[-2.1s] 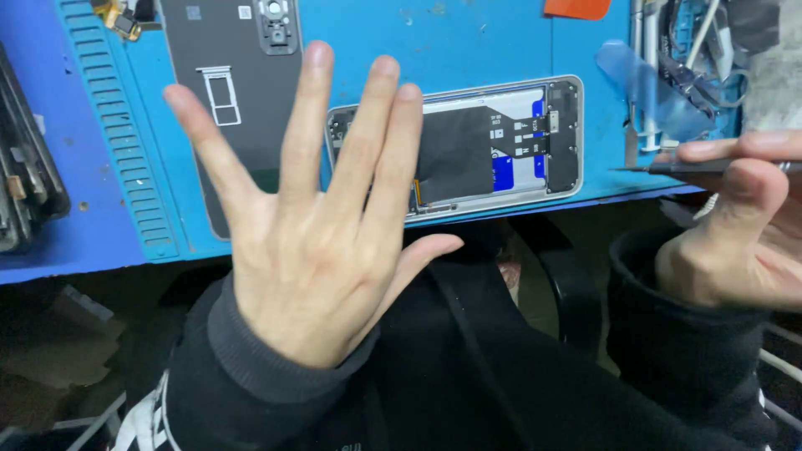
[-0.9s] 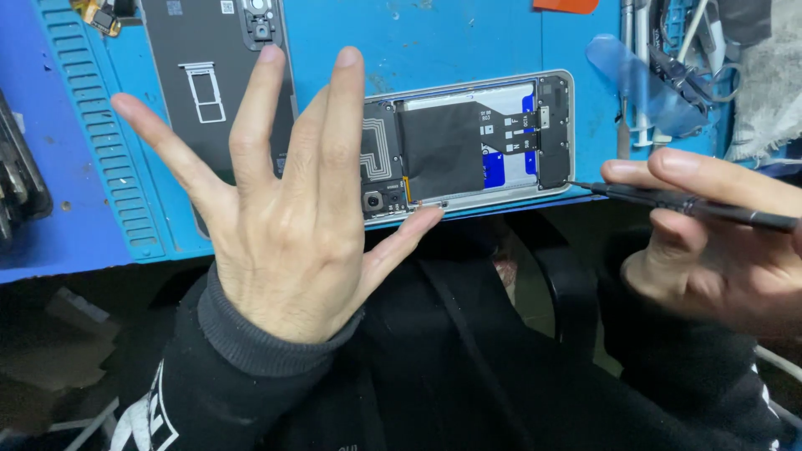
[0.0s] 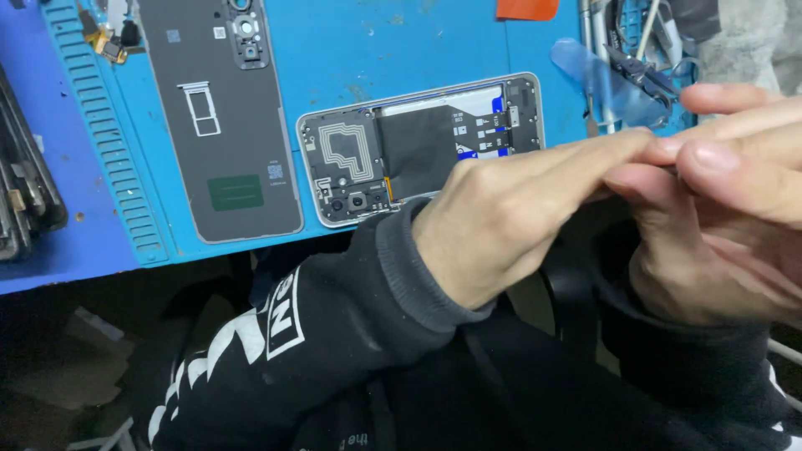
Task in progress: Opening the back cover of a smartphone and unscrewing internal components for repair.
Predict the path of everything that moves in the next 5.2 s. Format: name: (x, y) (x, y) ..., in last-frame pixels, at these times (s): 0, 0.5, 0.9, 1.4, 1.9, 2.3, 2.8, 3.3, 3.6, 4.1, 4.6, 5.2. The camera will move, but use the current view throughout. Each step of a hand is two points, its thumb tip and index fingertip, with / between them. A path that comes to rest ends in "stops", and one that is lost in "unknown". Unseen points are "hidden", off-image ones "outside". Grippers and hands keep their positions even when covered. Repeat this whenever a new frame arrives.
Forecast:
black precision screwdriver: (672, 169) (641, 162) (633, 183) (603, 163) (656, 176) (681, 154) (687, 131) (652, 166) (643, 166) (684, 147) (707, 145) (686, 147)
left hand: (573, 193)/(619, 140) (620, 224)/(623, 131) (625, 217)/(627, 130) (536, 205)/(523, 202) (484, 227)/(506, 197) (487, 219)/(520, 185) (500, 198)/(555, 152) (549, 157)/(545, 157) (556, 160)/(536, 180) (553, 164)/(535, 183) (406, 138)/(398, 140) (213, 126)/(192, 124)
right hand: (638, 174)/(705, 165) (659, 161)/(690, 139) (683, 173)/(719, 153) (657, 146)/(700, 127) (692, 170)/(751, 137) (729, 126)/(795, 93) (709, 163)/(769, 93) (677, 162)/(762, 131) (678, 164)/(744, 135) (741, 167)/(719, 151) (738, 162)/(713, 144) (720, 160)/(691, 145)

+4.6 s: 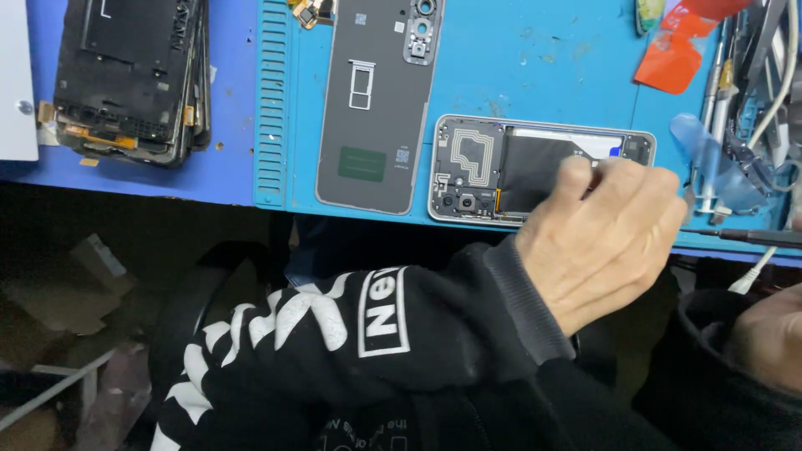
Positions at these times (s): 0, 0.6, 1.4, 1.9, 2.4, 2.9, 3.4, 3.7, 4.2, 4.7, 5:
black precision screwdriver: (771, 238) (748, 236) (789, 205) (763, 202) (752, 208) (752, 201) (668, 246) outside (787, 205) (781, 199) (790, 203)
left hand: (545, 164)/(541, 164) (373, 117)/(366, 110) (574, 226)/(587, 172) (632, 216)/(651, 173) (748, 226)/(747, 172) (747, 218)/(752, 168) (656, 193)/(676, 181) (725, 185)/(710, 189) (608, 239)/(626, 142) (602, 234)/(619, 150) (605, 235)/(618, 152)
right hand: (800, 259)/(775, 239) (781, 254)/(753, 236) outside outside outside outside (757, 184)/(787, 173) outside outside (791, 194)/(798, 177) (792, 193)/(794, 179)

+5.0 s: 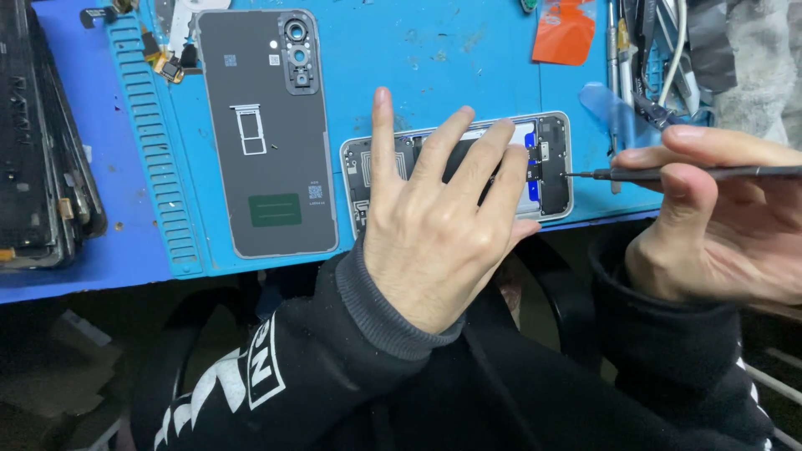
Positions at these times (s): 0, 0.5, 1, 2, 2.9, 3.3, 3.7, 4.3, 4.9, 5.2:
black precision screwdriver: (687, 173) (662, 173) (655, 168) (666, 161) (704, 161) (714, 164) (717, 169) (701, 168) (695, 161) (674, 156)
left hand: (526, 231)/(516, 149) (626, 189)/(658, 144) (605, 189)/(655, 142) (564, 163)/(554, 174) (581, 163)/(558, 177) (576, 157)/(556, 165) (516, 143)/(523, 138) (524, 174)/(527, 168) (532, 171)/(524, 173) (546, 172)/(529, 180)
right hand: (683, 166)/(689, 146) (686, 168)/(771, 156) (696, 154)/(759, 146) (731, 151)/(781, 116) (788, 168)/(750, 141) outside/(740, 159) (782, 171)/outside (704, 156)/(789, 117) (680, 155)/(763, 118) (679, 159)/(769, 126)

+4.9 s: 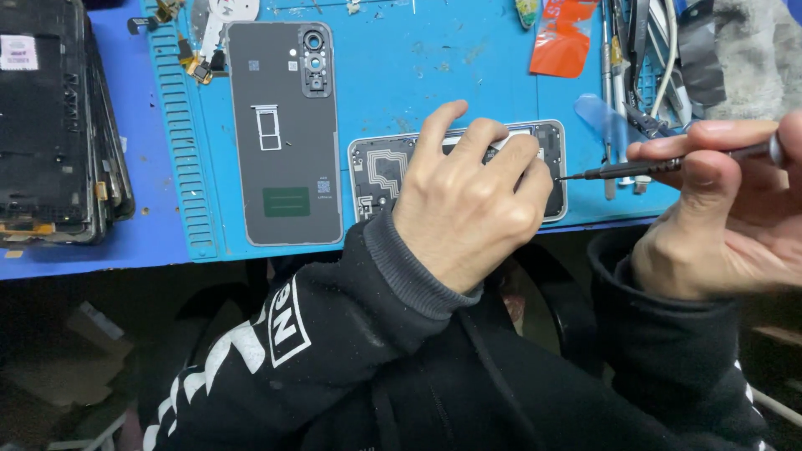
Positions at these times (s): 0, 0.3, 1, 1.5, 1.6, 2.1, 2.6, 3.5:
black precision screwdriver: (670, 164) (649, 159) (652, 142) (670, 142) (658, 149) (662, 144) (674, 148) (725, 150)
left hand: (526, 175)/(519, 177) (538, 175)/(524, 183) (573, 202)/(553, 169) (575, 206)/(555, 170) (571, 205)/(551, 171) (572, 200)/(554, 170) (576, 210)/(556, 175) (573, 208)/(557, 180)
right hand: (656, 159)/(725, 126) (653, 162)/(727, 131) (689, 122)/(731, 84) (704, 132)/(764, 78) (682, 129)/(756, 85) (704, 125)/(766, 75) (721, 130)/(791, 87) (770, 147)/outside

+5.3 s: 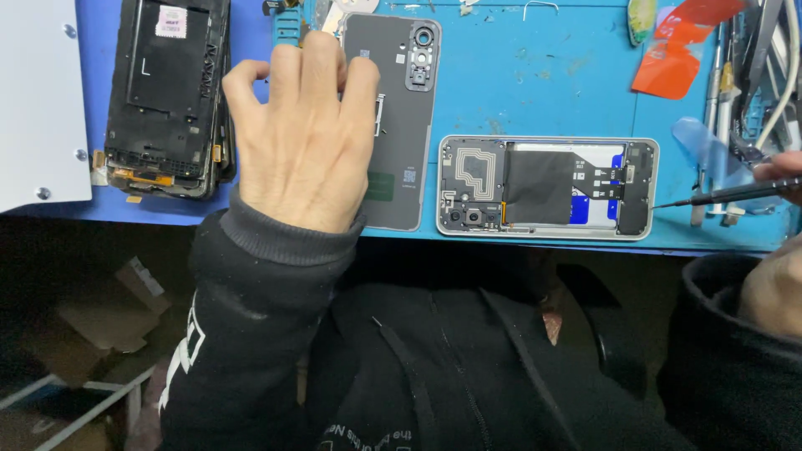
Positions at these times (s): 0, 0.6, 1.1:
black precision screwdriver: (746, 192) (788, 216) (766, 197)
left hand: (337, 103)/(347, 93) (553, 219)/(567, 166) (557, 196)/(570, 178)
right hand: (754, 212)/(775, 177) outside (801, 198)/(787, 195)

